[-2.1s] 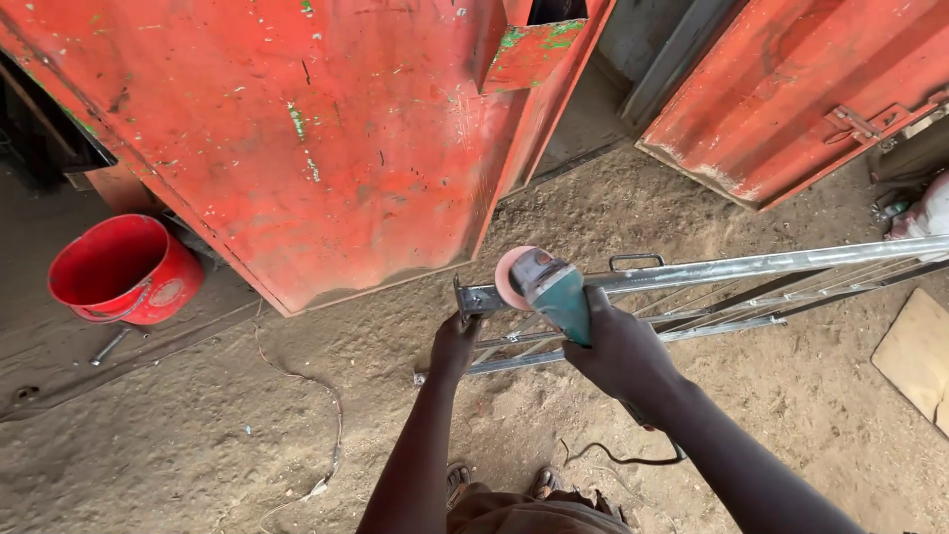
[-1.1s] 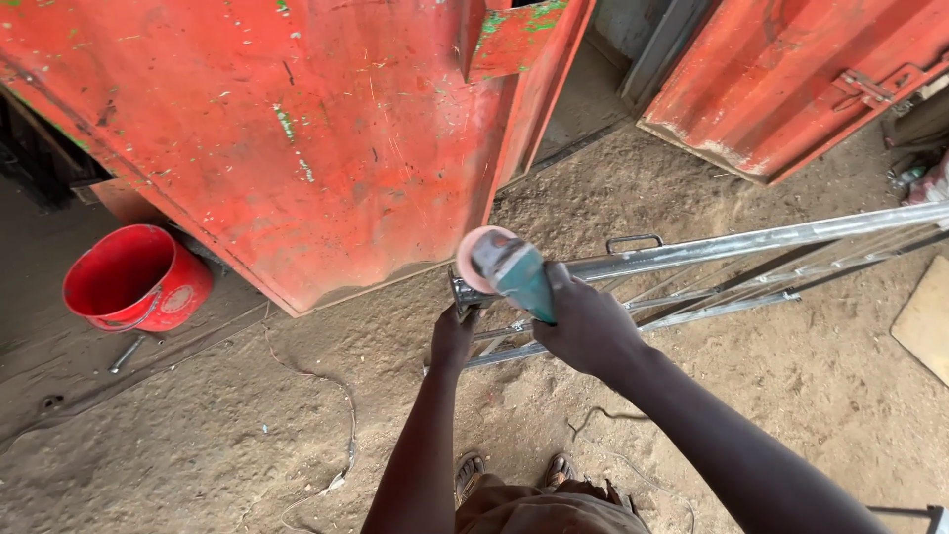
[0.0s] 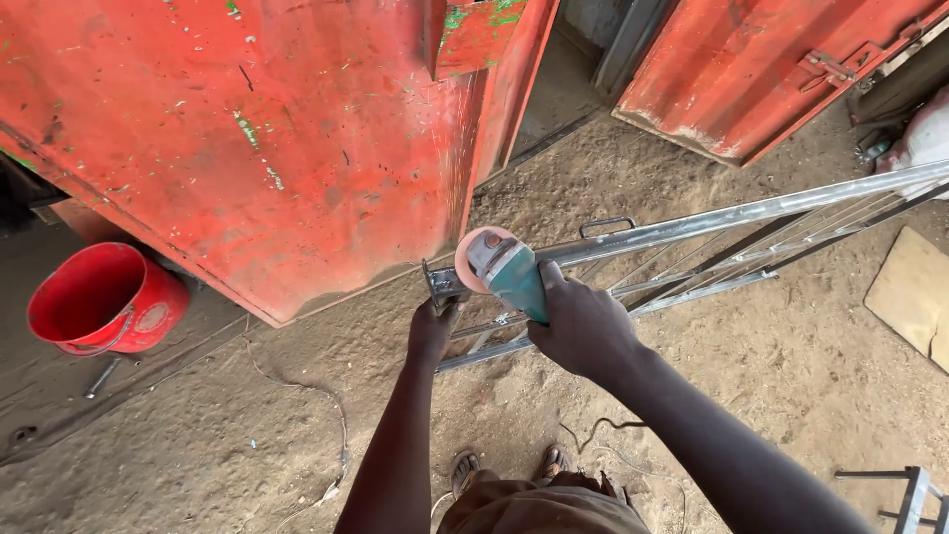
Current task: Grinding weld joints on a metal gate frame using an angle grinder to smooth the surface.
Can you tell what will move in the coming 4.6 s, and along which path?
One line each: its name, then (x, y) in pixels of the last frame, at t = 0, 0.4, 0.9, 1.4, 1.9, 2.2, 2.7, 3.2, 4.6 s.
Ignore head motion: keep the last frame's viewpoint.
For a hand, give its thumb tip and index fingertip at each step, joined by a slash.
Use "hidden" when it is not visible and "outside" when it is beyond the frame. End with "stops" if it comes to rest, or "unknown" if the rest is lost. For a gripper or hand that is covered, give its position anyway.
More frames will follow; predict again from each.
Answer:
teal angle grinder: (517, 283) (513, 278) (500, 267) (521, 269) (694, 281) (571, 292) (713, 268) (553, 289) (661, 378)
metal gate frame: (675, 255) (674, 251) (673, 248) (679, 248) (703, 245) (697, 256) (727, 234) (696, 252) (720, 234)
left hand: (460, 305)/(456, 299) (459, 304)/(454, 298) (457, 300)/(454, 294) (456, 301)/(451, 297) (461, 309)/(455, 306) (459, 310)/(455, 309) (458, 308)/(455, 305) (454, 309)/(450, 306) (559, 240)/(525, 274)
right hand: (535, 328)/(543, 277) (537, 316)/(531, 255) (525, 304)/(517, 244) (543, 312)/(544, 257) (681, 313)/(714, 288) (576, 341)/(593, 295) (694, 302)/(731, 279) (563, 335)/(574, 282) (659, 398)/(657, 390)

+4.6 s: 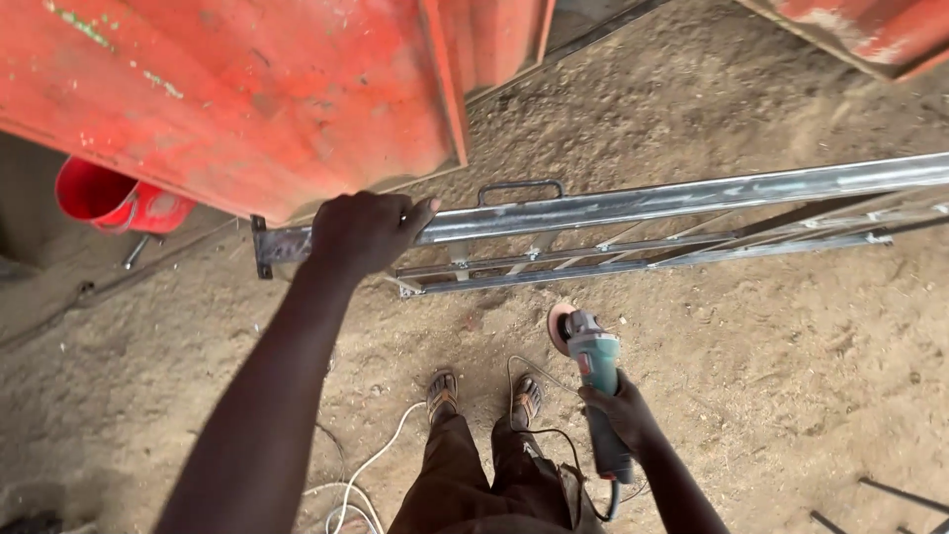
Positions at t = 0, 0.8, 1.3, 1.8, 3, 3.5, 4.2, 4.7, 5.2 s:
teal angle grinder: (596, 371) (534, 293) (509, 289) (496, 287) (491, 296) (491, 292) (468, 298) (434, 293) (421, 292)
metal gate frame: (675, 223) (590, 185) (583, 173) (575, 181) (572, 192) (571, 194) (558, 200) (535, 207) (536, 208)
left hand: (434, 204)/(393, 242) (427, 160)/(391, 183) (427, 154)/(387, 172) (432, 158)/(390, 176) (433, 170)/(390, 183) (432, 172)/(390, 184) (436, 179)/(394, 188) stops
right hand: (581, 394)/(589, 382) (520, 313)/(535, 307) (494, 308)/(514, 301) (487, 308)/(506, 299) (478, 317)/(501, 309) (480, 313)/(501, 305) (461, 322)/(479, 310) (432, 314)/(447, 302) (418, 308)/(433, 288)

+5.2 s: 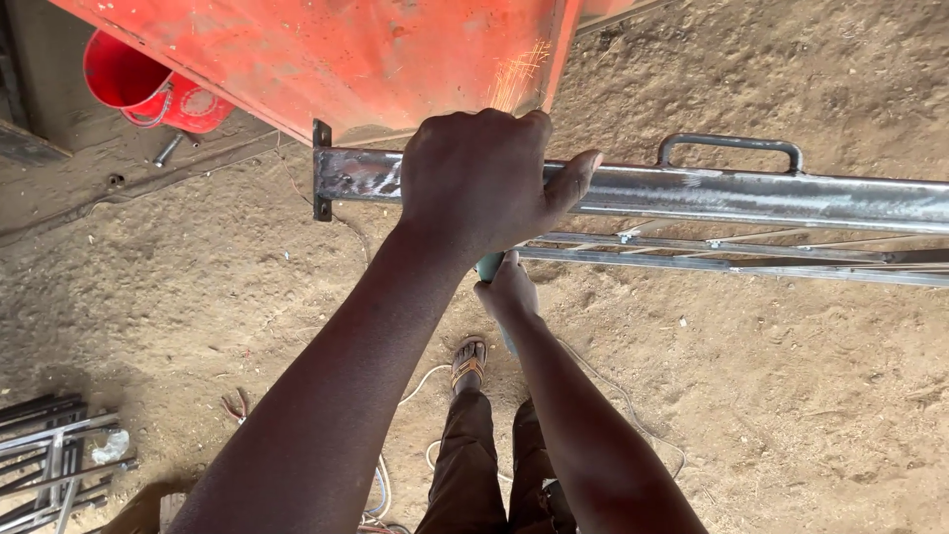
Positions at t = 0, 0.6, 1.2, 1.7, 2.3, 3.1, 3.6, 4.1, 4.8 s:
teal angle grinder: (488, 267) (515, 291) (552, 301) (680, 324) (666, 311) (643, 315) (659, 306) (711, 306) (670, 301)
metal gate frame: (756, 225) (773, 237) (842, 252) (935, 261) outside outside outside outside outside
left hand: (593, 158)/(519, 157) (588, 172)/(512, 177) (579, 186)/(507, 183) (745, 214)/(695, 133) outside/(912, 223) outside/(934, 202) outside/(934, 193) outside/(931, 194) outside/(943, 178)
right hand: (483, 286)/(503, 264) (505, 319)/(524, 308) (543, 331)/(562, 318) (657, 343)/(681, 337) (653, 332)/(673, 316) (624, 324)/(645, 309) (641, 317)/(660, 310) (690, 322)/(712, 321) (661, 326)/(679, 315)

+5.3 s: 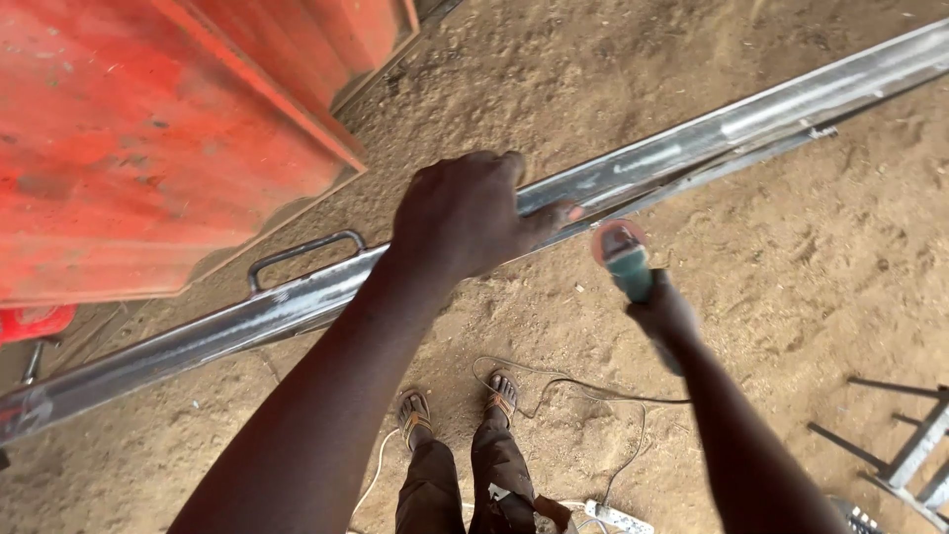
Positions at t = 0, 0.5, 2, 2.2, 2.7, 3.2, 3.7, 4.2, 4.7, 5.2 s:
teal angle grinder: (632, 276) (702, 322) (610, 243) (580, 256) (602, 245) (574, 261) (634, 231) (651, 214) (646, 204) (631, 228)
metal gate frame: (581, 193) (620, 215) (646, 185) (659, 182) (666, 176) (673, 176) (680, 173) stops
left hand: (577, 207)/(510, 175) (750, 161)/(717, 74) (753, 114)/(703, 73) (756, 116)/(709, 62) (743, 118)/(709, 50) (749, 120)/(699, 84) (748, 126)/(709, 79) (749, 127)/(700, 94) (751, 125)/(697, 95) (751, 119)/(710, 53)
right hand: (630, 310)/(646, 288) (684, 352)/(709, 330) (599, 266)/(619, 255) (578, 287)/(588, 268) (596, 273)/(614, 258) (575, 291)/(582, 274) (620, 256)/(636, 249) (631, 233)/(646, 230) (626, 223)/(645, 219) (618, 256)/(630, 239)

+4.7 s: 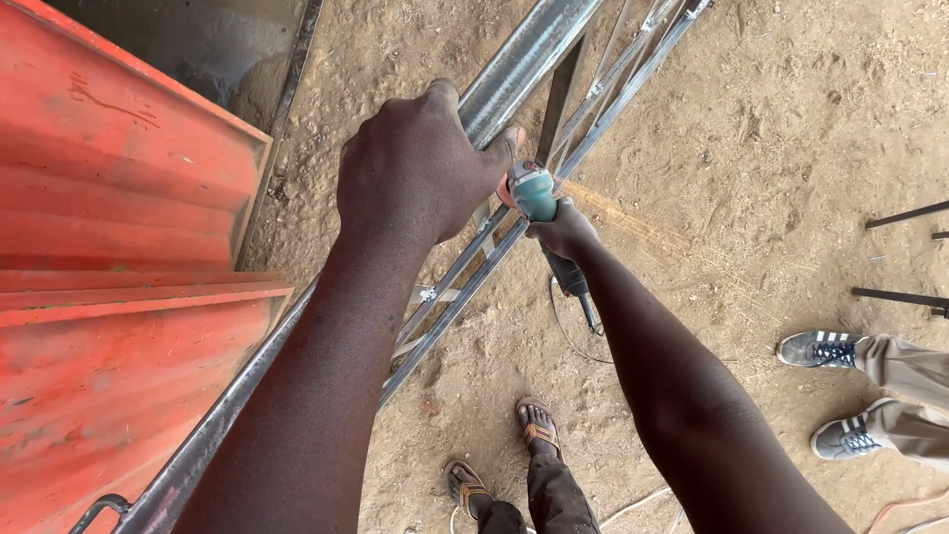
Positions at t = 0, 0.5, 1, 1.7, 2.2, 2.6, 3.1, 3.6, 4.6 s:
teal angle grinder: (537, 203) (535, 235) (552, 348) (599, 418) (640, 437) (624, 430) (621, 438) (629, 457) (617, 469)
metal gate frame: (485, 211) (479, 209) (484, 202) (524, 178) (523, 168) (523, 162) (523, 168) (531, 175) (520, 174)
left hand: (518, 134)/(451, 129) (511, 130)/(438, 80) (492, 141)/(438, 124) (483, 137)/(422, 120) (468, 121)/(415, 115) (484, 126)/(425, 101) (490, 128)/(427, 90) (503, 130)/(438, 114) (490, 144)/(442, 134)
right hand: (527, 233)/(547, 216) (536, 270)/(542, 245) (523, 366)/(542, 350) (610, 396)/(567, 407) (689, 425)/(621, 407) (674, 419)/(604, 403) (673, 429)/(603, 414) (679, 448)/(608, 432) (664, 460)/(597, 447)

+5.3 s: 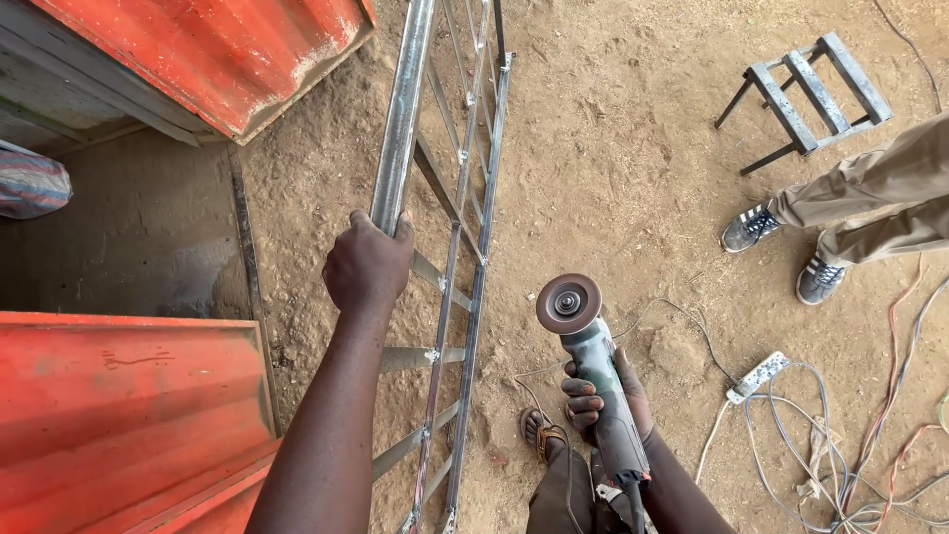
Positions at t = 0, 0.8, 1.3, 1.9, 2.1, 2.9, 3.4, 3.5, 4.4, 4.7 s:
teal angle grinder: (596, 374) (593, 375) (586, 377) (655, 353) (781, 277) (703, 246) (614, 149) (598, 147) (477, 182) (476, 189)
metal gate frame: (433, 230) (434, 226) (430, 230) (423, 229) (417, 233) (436, 185) (468, 88) (467, 87) (438, 79) (433, 73)
left hand: (406, 221)/(362, 220) (404, 219)/(359, 216) (403, 212)/(365, 227) (390, 226)/(361, 237) (385, 224)/(357, 237) (413, 187)/(366, 192) outside/(427, 19) outside/(436, 25) outside/(393, 18) outside/(387, 16)
right hand: (620, 350)/(579, 370) (612, 351)/(572, 372) (604, 349)/(563, 374) (644, 353)/(631, 344) (754, 313)/(755, 266) (705, 237)/(694, 262) (604, 141)/(605, 158) (593, 147)/(590, 158) (496, 190)/(490, 177) (493, 195)/(480, 180)

